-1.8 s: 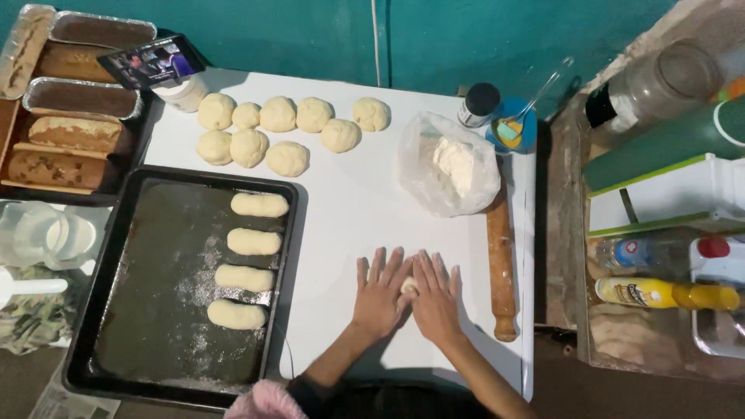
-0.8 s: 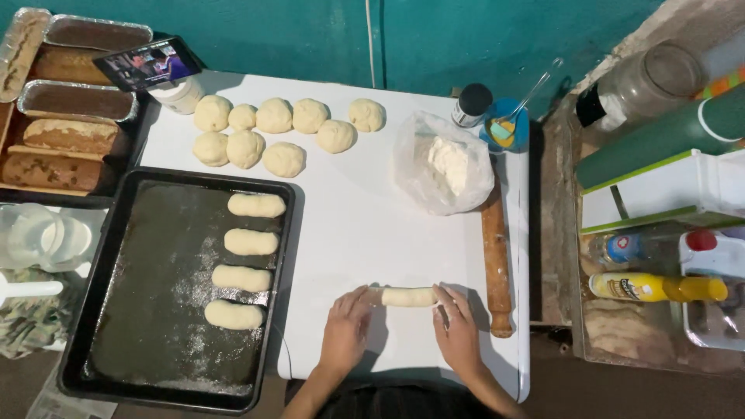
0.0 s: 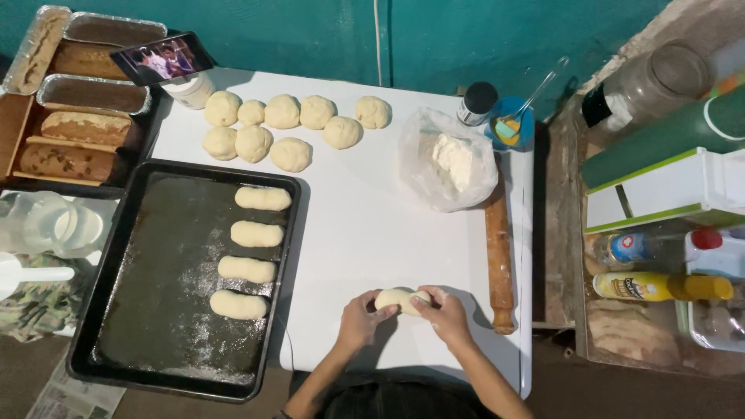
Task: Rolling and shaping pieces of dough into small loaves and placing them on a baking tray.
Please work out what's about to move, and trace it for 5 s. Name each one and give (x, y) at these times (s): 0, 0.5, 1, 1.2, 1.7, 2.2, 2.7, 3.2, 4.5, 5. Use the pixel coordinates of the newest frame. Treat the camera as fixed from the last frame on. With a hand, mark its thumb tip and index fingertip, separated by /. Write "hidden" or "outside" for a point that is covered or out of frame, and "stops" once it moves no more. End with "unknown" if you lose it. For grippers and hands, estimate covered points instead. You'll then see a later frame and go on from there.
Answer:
shaped dough log: (403, 300) (406, 293) (404, 300) (402, 301) (379, 325) (277, 359) (210, 349) (207, 347) (194, 338) (204, 337)
left hand: (395, 307)/(385, 297) (381, 297)/(377, 280) (400, 298)/(394, 289) (395, 295)/(392, 290) (369, 320)/(375, 317) (283, 349)/(285, 336) (236, 338)/(240, 330) (226, 345)/(214, 330) (191, 352)/(192, 329) (192, 351)/(195, 326)
right hand: (413, 300)/(418, 291) (414, 298)/(428, 282) (416, 292)/(415, 294) (417, 292)/(411, 288) (393, 317)/(390, 308) (289, 350)/(295, 338) (240, 346)/(239, 328) (247, 359)/(248, 333) (213, 358)/(206, 336) (212, 358)/(190, 343)

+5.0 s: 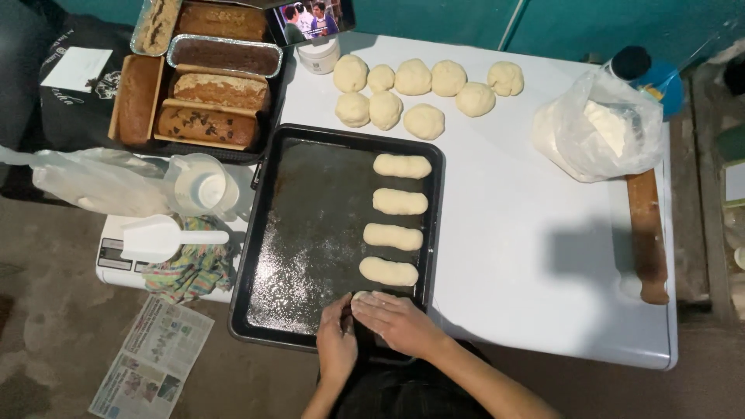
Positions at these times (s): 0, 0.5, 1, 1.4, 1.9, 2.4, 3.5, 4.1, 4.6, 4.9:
shaped dough log: (378, 305) (381, 305) (387, 300) (398, 304) (384, 302) (375, 307) stops
piece of dough: (505, 78) (505, 78) (505, 78) (505, 78) (505, 78) (502, 64) (439, 298) (448, 304) (556, 253) (556, 253)
left hand: (346, 320)/(347, 295) (353, 321)/(345, 296) (360, 316)/(349, 296) (374, 318)/(367, 293) (371, 316)/(370, 302) (407, 289)/(401, 274) (429, 283)/(431, 268) (451, 292)/(435, 281) (539, 278)/(507, 250) (494, 285)/(482, 268)
right hand: (375, 326)/(355, 311) (395, 333)/(395, 294) (400, 321)/(402, 292) (423, 278)/(423, 263) (511, 65)/(528, 58) (495, 66)/(507, 53) (599, 116)/(601, 108) (612, 225)/(617, 213) (665, 242)/(666, 231) (620, 239)/(612, 226)

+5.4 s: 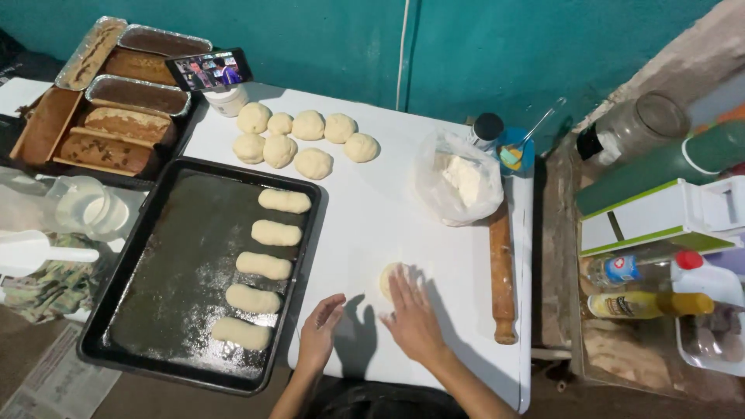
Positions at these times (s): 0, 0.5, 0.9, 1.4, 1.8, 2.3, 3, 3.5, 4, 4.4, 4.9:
wooden rolling pin: (501, 263) (501, 263) (501, 263) (501, 263) (501, 263) (501, 258) (427, 303) (404, 265) (407, 246) (407, 275) (408, 309)
left hand: (338, 308)/(342, 298) (338, 297)/(344, 287) (341, 291)/(347, 282) (368, 310)/(373, 298) (403, 335)/(410, 298) (401, 328)/(406, 298) (374, 298)/(381, 274) (374, 251)/(358, 242) (379, 228)/(366, 201) (371, 283)/(361, 249) (359, 317)/(358, 302)
right hand: (379, 315)/(392, 272) (382, 287)/(381, 266) (375, 333)/(389, 295) (401, 302)/(418, 276) (432, 291)/(430, 281) (479, 291)/(518, 270) (467, 334)/(468, 306) (440, 264)/(442, 244) (449, 238)/(449, 228) (439, 311)/(452, 277) (445, 354)/(451, 327)

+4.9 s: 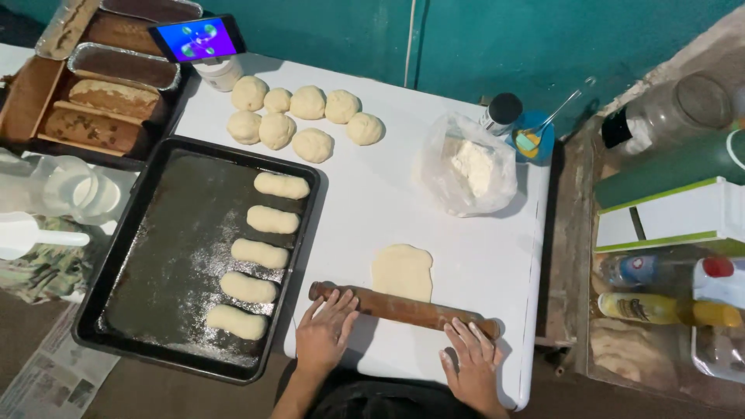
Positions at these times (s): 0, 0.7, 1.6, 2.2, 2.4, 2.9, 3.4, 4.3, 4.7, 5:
wooden rolling pin: (405, 310) (400, 323) (411, 237) (479, 281) (511, 273) (516, 241) (519, 255) stops
left hand: (355, 315)/(354, 299) (346, 318)/(357, 297) (387, 206)/(372, 195) (347, 207)/(342, 195) (360, 227)/(355, 216) (351, 257)/(351, 249) (469, 258)/(507, 267) (490, 102)/(544, 96) (369, 232)/(378, 233) (387, 332)/(390, 304)
right hand: (442, 353)/(449, 327) (444, 345)/(454, 320) (423, 258)/(444, 224) (482, 325)/(503, 316) (495, 315)/(519, 307) (503, 270)/(530, 266) (435, 187)/(407, 189) (251, 277)/(231, 283) (403, 325)/(405, 301) (418, 345)/(410, 318)

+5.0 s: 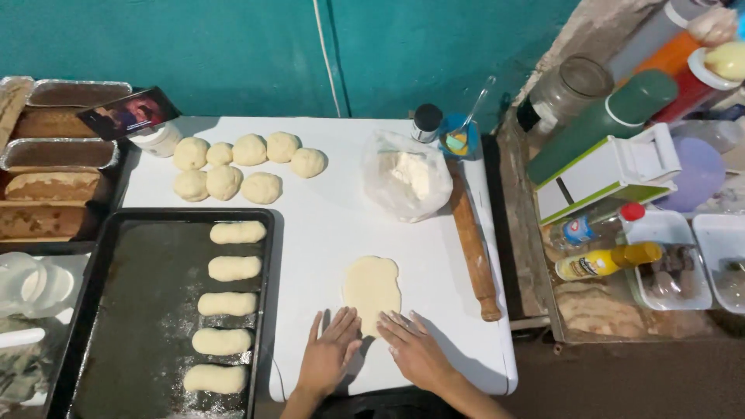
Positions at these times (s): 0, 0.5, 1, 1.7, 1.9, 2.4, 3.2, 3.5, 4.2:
piece of dough: (371, 296) (375, 303) (377, 269) (374, 301) (373, 298) (374, 295) stops
left hand: (360, 344)/(358, 317) (362, 276)/(357, 268) (361, 261)/(362, 256) (360, 337)/(359, 325) (353, 341)/(360, 327) (352, 327)/(356, 310) (355, 315)/(355, 305) (350, 302)/(348, 290) (365, 325)/(362, 297)
right hand: (393, 349)/(380, 326) (375, 282)/(379, 274) (395, 264)/(388, 255) (390, 336)/(387, 325) (390, 336)/(387, 327) (396, 323)/(385, 315) (391, 310)/(397, 300) (391, 292)/(396, 285) (387, 311)/(385, 300)

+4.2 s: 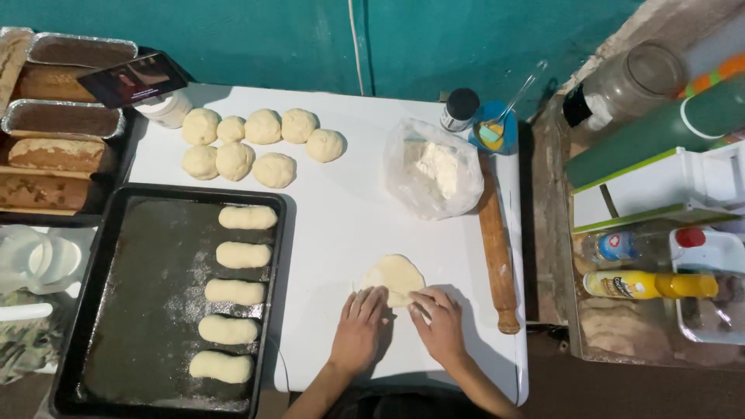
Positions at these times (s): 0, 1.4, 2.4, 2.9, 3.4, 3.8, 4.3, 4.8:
piece of dough: (392, 283) (395, 275) (397, 275) (394, 269) (397, 271) (397, 265) (395, 260) (400, 265)
left hand: (384, 323)/(383, 294) (372, 302)/(380, 281) (374, 307)/(381, 280) (370, 280)/(375, 268) (386, 323)/(391, 288) (395, 294)/(386, 263) (389, 292)/(390, 263) (370, 285)/(381, 266)
right hand: (408, 312)/(407, 299) (406, 298)/(404, 287) (413, 298)/(413, 282) (422, 274)/(422, 270) (402, 310)/(405, 282) (399, 290)/(404, 264) (399, 288)/(400, 265) (419, 284)/(418, 267)

